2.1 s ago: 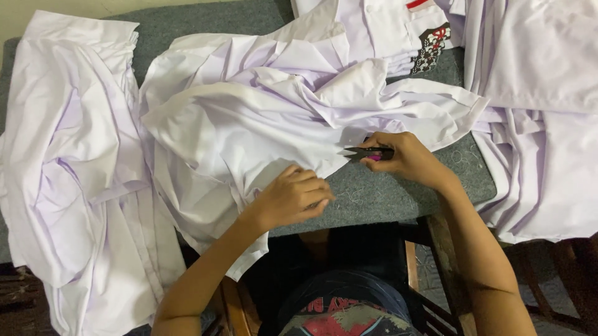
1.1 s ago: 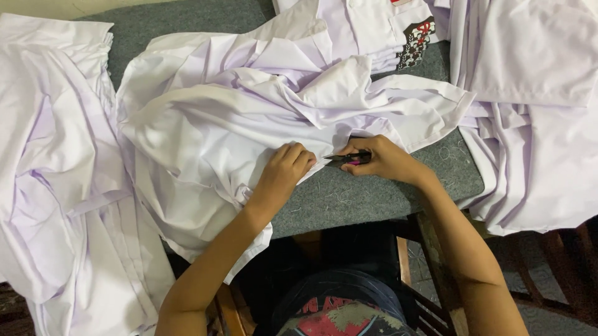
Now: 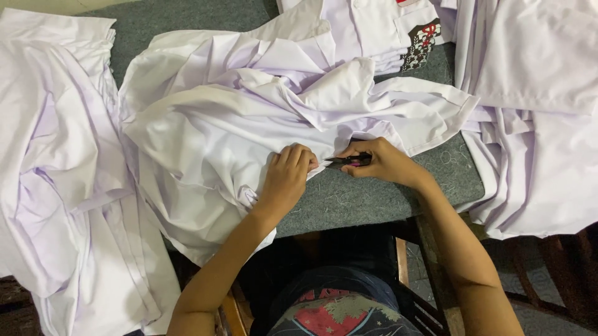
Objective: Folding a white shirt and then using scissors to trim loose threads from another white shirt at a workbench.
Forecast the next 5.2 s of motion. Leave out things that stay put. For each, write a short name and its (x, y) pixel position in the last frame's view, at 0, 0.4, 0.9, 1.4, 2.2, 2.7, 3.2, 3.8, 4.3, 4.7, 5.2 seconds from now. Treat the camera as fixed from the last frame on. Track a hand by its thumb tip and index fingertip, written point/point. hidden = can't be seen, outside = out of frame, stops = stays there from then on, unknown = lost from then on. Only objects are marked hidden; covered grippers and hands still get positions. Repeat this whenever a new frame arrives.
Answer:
white shirt with chest badge: (263, 129) (263, 128) (262, 127) (262, 125) (264, 126) (257, 130) (253, 128) (248, 126) (247, 116) stops
black and pink thread snips: (350, 161) (349, 160) (346, 160) (346, 160) (352, 152) (349, 153) (329, 158) (363, 104) (369, 74) (351, 135) (315, 170)
left hand: (315, 162)/(306, 167) (313, 161)/(308, 165) (315, 159)/(309, 164) (317, 159)/(310, 164) (339, 205)/(337, 205) (300, 210)/(295, 207) (241, 223)/(238, 210) (241, 212)/(245, 189) (245, 182)/(238, 150) (254, 194)/(250, 166) (241, 220)/(220, 179)
right hand: (341, 172)/(336, 159) (342, 171)/(336, 161) (339, 168)/(335, 159) (338, 167)/(335, 159) (344, 162)/(338, 147) (341, 165)/(347, 149) (335, 162)/(330, 150) (372, 98)/(362, 92) (376, 65)/(372, 64) (340, 134)/(343, 126) (307, 169)/(292, 170)

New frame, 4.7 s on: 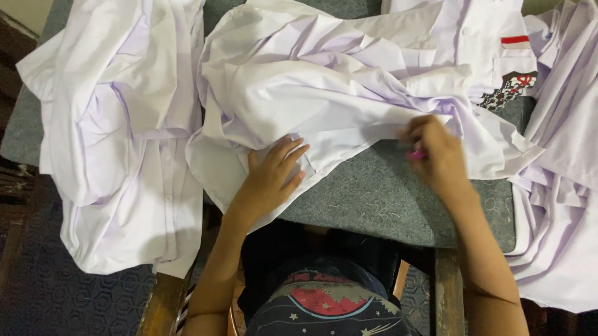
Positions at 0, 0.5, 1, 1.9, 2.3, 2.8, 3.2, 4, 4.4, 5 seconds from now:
black and pink thread snips: (416, 151) (373, 172) (362, 159) (371, 148) (373, 144) (377, 150) (370, 156) (371, 157) (372, 157) (377, 152)
left hand: (303, 175)/(309, 148) (280, 195)/(275, 150) (280, 197)/(273, 152) (342, 170)/(342, 154) (344, 161)/(336, 159) (344, 156)/(339, 154) stops
right hand: (403, 147)/(413, 140) (364, 169)/(352, 166) (351, 169)/(351, 162) (355, 160)/(369, 156) (362, 161)/(371, 151) (373, 158)/(374, 146) (367, 169)/(374, 160) (364, 167)/(370, 163) (365, 167)/(372, 163) (370, 164)/(378, 160)

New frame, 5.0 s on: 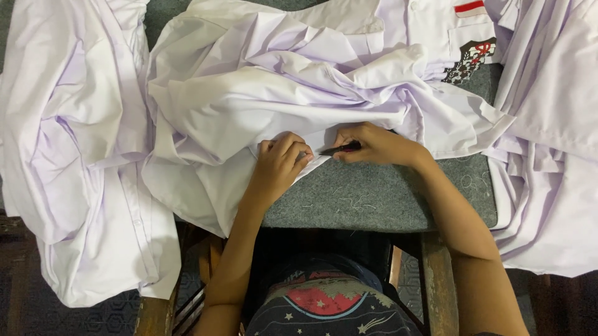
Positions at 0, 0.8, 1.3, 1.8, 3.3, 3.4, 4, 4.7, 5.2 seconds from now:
black and pink thread snips: (341, 148) (346, 141) (347, 138) (340, 143) (329, 155) (327, 156) (306, 174) (304, 178) (308, 174)
left hand: (311, 156)/(306, 155) (317, 176)/(317, 162) (311, 161)/(306, 162) (258, 182)/(267, 179) (279, 175)/(271, 175) (281, 174)/(274, 174) (282, 174)/(275, 176) (281, 173)/(275, 177) (277, 172)/(275, 179)
right hand: (335, 162)/(343, 156) (338, 152)/(333, 140) (340, 149)/(335, 136) (334, 152)/(329, 140) (323, 167)/(317, 155) (320, 166)/(315, 155) (298, 186)/(298, 180) (296, 189)/(298, 184) (302, 187)/(298, 179)

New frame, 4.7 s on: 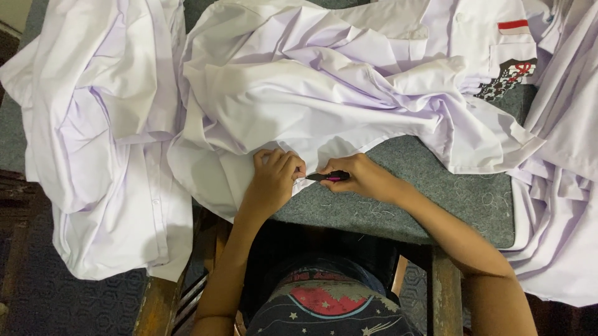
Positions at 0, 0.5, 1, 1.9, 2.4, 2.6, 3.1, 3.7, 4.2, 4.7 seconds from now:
white shirt with chest badge: (316, 106) (317, 107) (313, 108) (318, 106) (318, 120) (321, 127) (322, 138) (324, 138) (311, 147) (305, 153)
black and pink thread snips: (329, 176) (333, 173) (353, 154) (358, 168) (386, 181) (386, 208) (371, 264) (338, 179) (388, 157) (356, 196)
left hand: (305, 169)/(298, 173) (301, 168)/(298, 174) (353, 213)/(374, 201) (213, 218)/(214, 205) (186, 227)/(195, 198) (177, 231)/(191, 205) (187, 190)/(184, 174) (218, 192)/(205, 177) (175, 226)/(154, 215) (149, 255)/(119, 211)
right hand: (320, 186)/(322, 182) (326, 185)/(322, 177) (345, 162)/(340, 141) (361, 172)/(356, 161) (379, 191)/(377, 176) (383, 222)/(375, 209) (370, 273)/(370, 272) (325, 190)/(325, 167) (381, 164)/(384, 149) (351, 204)/(341, 195)

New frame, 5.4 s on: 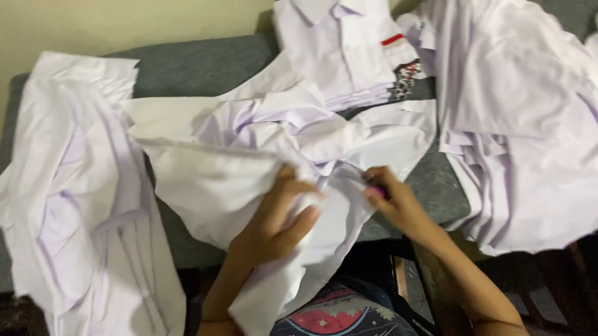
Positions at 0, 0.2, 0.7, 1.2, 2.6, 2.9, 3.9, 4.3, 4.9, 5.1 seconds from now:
white shirt with chest badge: (285, 177) (299, 167) (305, 168) (294, 170) (275, 199) (278, 200) (288, 128) (290, 150) (299, 158) (300, 160)
black and pink thread snips: (377, 187) (429, 168) (449, 154) (444, 165) stops
left hand: (314, 212)/(319, 190) (373, 190)/(376, 168) (400, 222)/(398, 193) (182, 170)/(172, 160) (114, 276)/(110, 248) (164, 134)/(162, 121) (69, 40)/(56, 80) (116, 114)/(110, 108) (181, 178)/(197, 172) (142, 220)/(182, 191)
right hand: (362, 196)/(367, 181) (417, 168)/(428, 156) (447, 166)/(455, 147) (384, 200)/(397, 200) (403, 172)/(397, 165) (411, 137)/(431, 126) outside (467, 67)/(466, 49) (425, 222)/(414, 182) (406, 232)/(403, 201)

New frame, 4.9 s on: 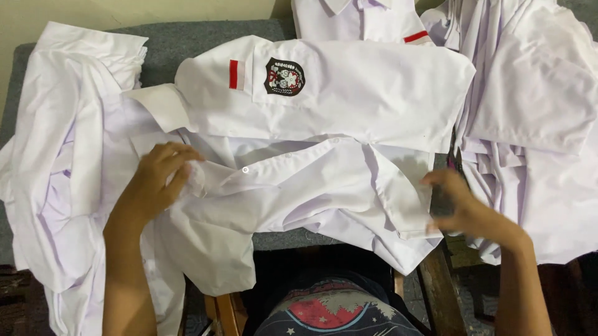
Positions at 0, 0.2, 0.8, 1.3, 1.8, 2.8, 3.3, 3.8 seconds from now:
white shirt with chest badge: (308, 154) (309, 157) (311, 157) (309, 155) (311, 152) (321, 162) (324, 163) (328, 160)
left hand: (187, 167)/(203, 162) (145, 207)/(187, 180) (115, 163)/(115, 166) (160, 169)/(136, 180) (203, 228)/(174, 232) (134, 245)/(143, 249) (185, 65)/(205, 108) (212, 126)/(217, 111)
right hand: (431, 229)/(424, 187) (411, 237)/(410, 206) (489, 176)/(485, 174) (481, 186)/(479, 204) (451, 228)/(455, 240) (504, 215)/(507, 208) (469, 47)/(476, 58) (479, 62)/(480, 67)

